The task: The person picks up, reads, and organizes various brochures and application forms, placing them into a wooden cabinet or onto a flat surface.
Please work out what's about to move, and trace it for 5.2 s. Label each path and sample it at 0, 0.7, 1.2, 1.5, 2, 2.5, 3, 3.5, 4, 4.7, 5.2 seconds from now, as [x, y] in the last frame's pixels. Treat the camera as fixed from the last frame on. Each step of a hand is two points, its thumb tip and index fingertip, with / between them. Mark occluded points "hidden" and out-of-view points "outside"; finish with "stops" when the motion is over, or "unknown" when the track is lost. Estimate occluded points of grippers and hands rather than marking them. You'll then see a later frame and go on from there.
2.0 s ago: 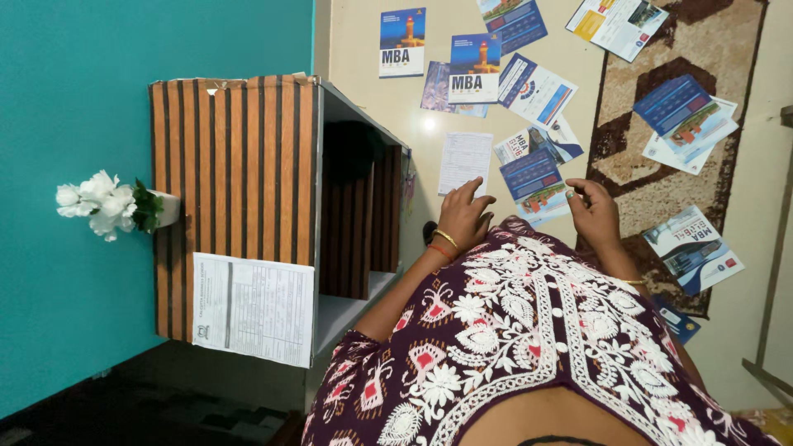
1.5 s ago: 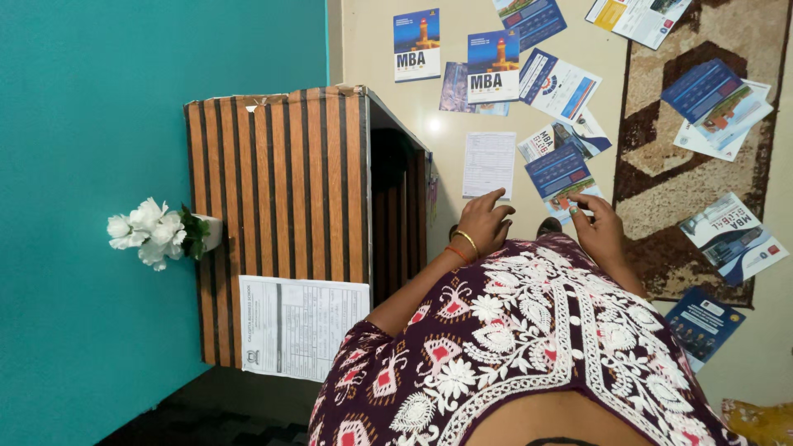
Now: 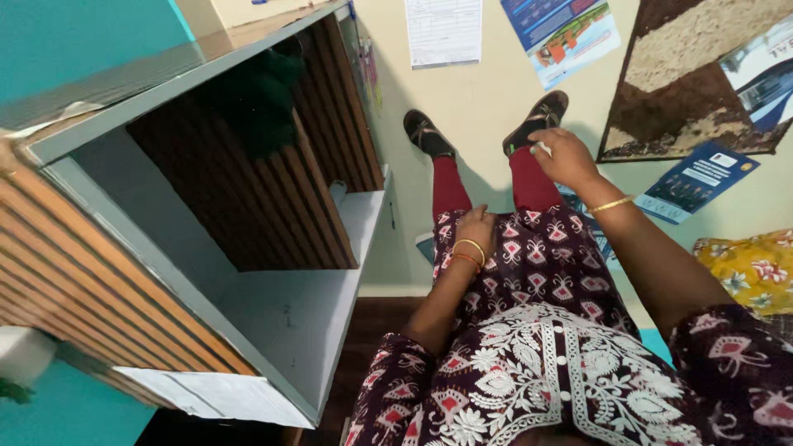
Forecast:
white application form: [444, 22] [444, 22] [439, 22] [435, 22] [427, 22] [466, 144] [508, 265] [316, 317] [320, 314] [328, 361] [329, 435]
left hand: [493, 231]/[494, 217] [497, 185]/[495, 176] [512, 190]/[509, 181] [508, 185]/[506, 177] [503, 188]/[505, 180] [431, 150]/[444, 131] [444, 175]/[436, 145] [301, 230]/[292, 206] [289, 246]/[283, 231] [308, 307]/[299, 291] [317, 371]/[312, 353]
right hand: [535, 150]/[533, 139] [505, 86]/[505, 78] unknown

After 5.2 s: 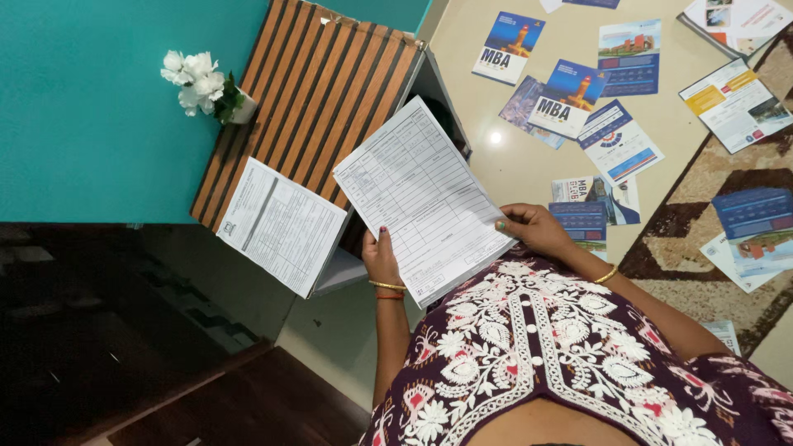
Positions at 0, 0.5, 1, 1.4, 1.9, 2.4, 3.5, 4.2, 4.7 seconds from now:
white application form: [425, 203] [370, 185] [316, 197] [314, 203] [303, 220] [281, 217] [287, 220] [291, 224] [282, 227]
left hand: [383, 227]/[387, 219] [335, 217]/[341, 211] [296, 227]/[300, 223] [300, 232]/[297, 224] [285, 249]/[291, 250] [271, 250]/[265, 248] [292, 244]/[263, 249] stops
right hand: [499, 224]/[492, 220] [447, 213]/[443, 208] [391, 209]/[392, 204] [388, 206]/[390, 201] [372, 212]/[371, 207] [344, 204]/[343, 199] [339, 203]/[340, 198] [357, 192]/[350, 185] [327, 242]/[320, 212]

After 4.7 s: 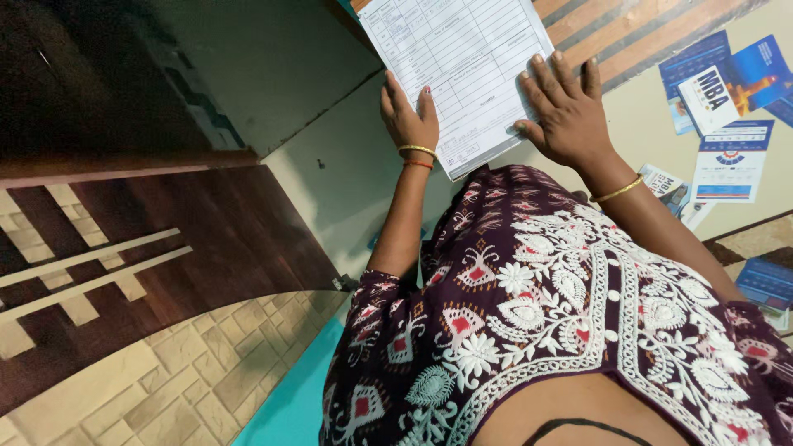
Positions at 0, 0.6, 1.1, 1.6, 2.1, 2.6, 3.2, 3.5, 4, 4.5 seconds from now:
white application form: [461, 64] [456, 56] [468, 49] [468, 49] [468, 49] [468, 49] [468, 49] hidden hidden hidden
left hand: [427, 90]/[384, 72] [489, 98]/[469, 56] [482, 100]/[464, 58] [469, 93]/[458, 50] [572, 102]/[576, 49] [746, 191]/outside outside outside outside outside
right hand: [513, 125]/[526, 77] [513, 123]/[527, 76] [529, 114]/[546, 68] [572, 113]/[595, 78] [674, 151]/[701, 126] outside outside outside outside outside

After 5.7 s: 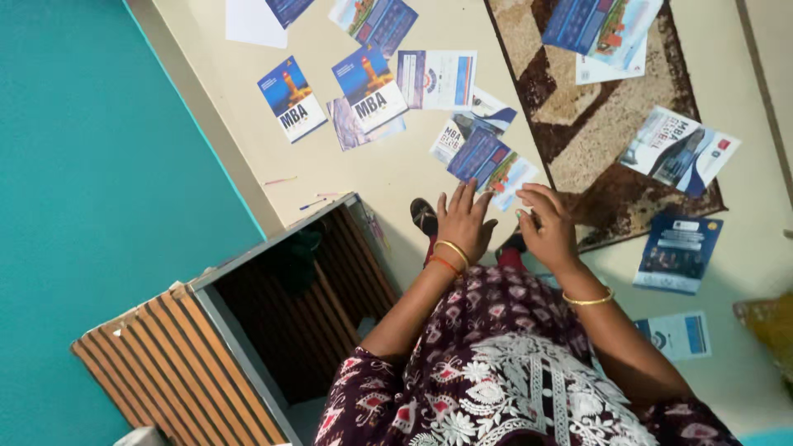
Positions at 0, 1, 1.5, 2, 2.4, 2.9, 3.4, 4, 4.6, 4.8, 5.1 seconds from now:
blue Sparsh brochure with orange building: [492, 167] [492, 167] [482, 166] [471, 165] [461, 189] [444, 181] [342, 163] [265, 184] [284, 216] [287, 267] [295, 300]
left hand: [492, 222]/[487, 190] [472, 222]/[469, 209] [477, 224]/[474, 211] [473, 231]/[470, 220] [453, 225]/[439, 210] [397, 197]/[397, 190] [280, 186]/[289, 175] [219, 235]/[226, 220] [239, 303]/[237, 293] [249, 355]/[262, 345] [262, 388]/[275, 373]
right hand: [522, 214]/[520, 198] [500, 181]/[497, 168] unknown

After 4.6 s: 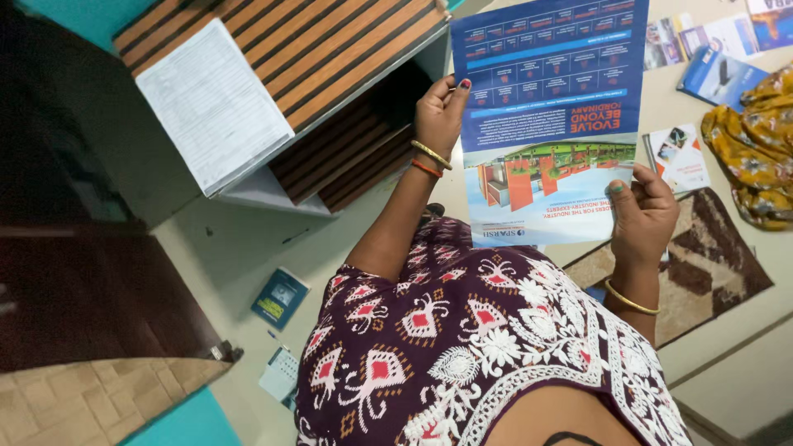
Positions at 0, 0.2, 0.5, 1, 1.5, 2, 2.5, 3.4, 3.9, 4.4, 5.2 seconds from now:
blue Sparsh brochure with orange building: [549, 121] [501, 127] [463, 136] [428, 109] [348, 80] [349, 66] [343, 77] [313, 75] [311, 93] [283, 91] [245, 100]
left hand: [464, 85]/[470, 82] [411, 98]/[416, 108] [378, 112]/[384, 121] [367, 124]/[355, 100] [293, 95]/[290, 84] [236, 85]/[215, 64] [275, 58]/[223, 11] [238, 104]/[240, 100] [281, 145]/[264, 134] [258, 140]/[222, 120] [221, 136]/[187, 124]
right hand: [612, 181]/[624, 164] [570, 176]/[578, 158] [530, 177]/[531, 162] [481, 148]/[481, 136] [402, 132]/[408, 119] [412, 90]/[411, 79] [400, 52]/[394, 44] [378, 79]/[374, 43] [367, 95]/[343, 64] [332, 96]/[306, 64] [285, 104]/[260, 73]

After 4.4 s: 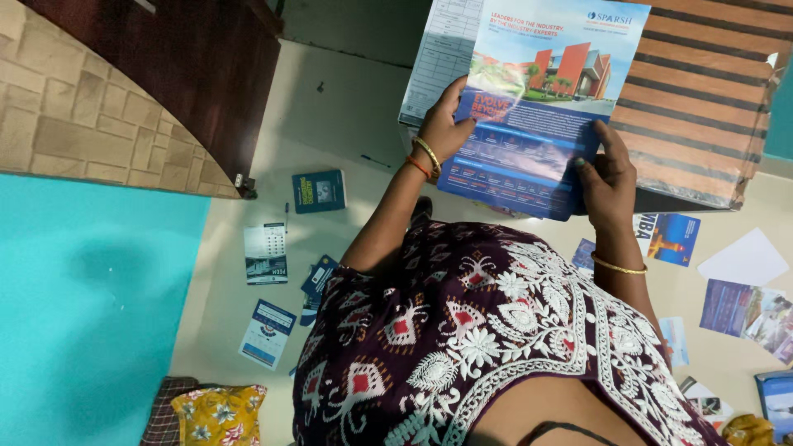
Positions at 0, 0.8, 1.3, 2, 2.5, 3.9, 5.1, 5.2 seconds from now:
blue Sparsh brochure with orange building: [543, 109] [489, 57] [484, 53] [483, 54] [481, 52] [492, 56] stops
left hand: [475, 119]/[471, 74] [441, 68]/[428, 28] [441, 79]/[431, 35] [438, 79]/[430, 39] [439, 79]/[434, 39] [475, 97]/[483, 57] [631, 221]/[662, 204] [649, 231]/[682, 218]
right hand: [578, 166]/[595, 123] [522, 110]/[537, 67] [524, 114]/[536, 66] [517, 109]/[535, 67] [500, 115]/[517, 85] [546, 163]/[560, 145] [665, 384]/[676, 379] [658, 410]/[669, 407]

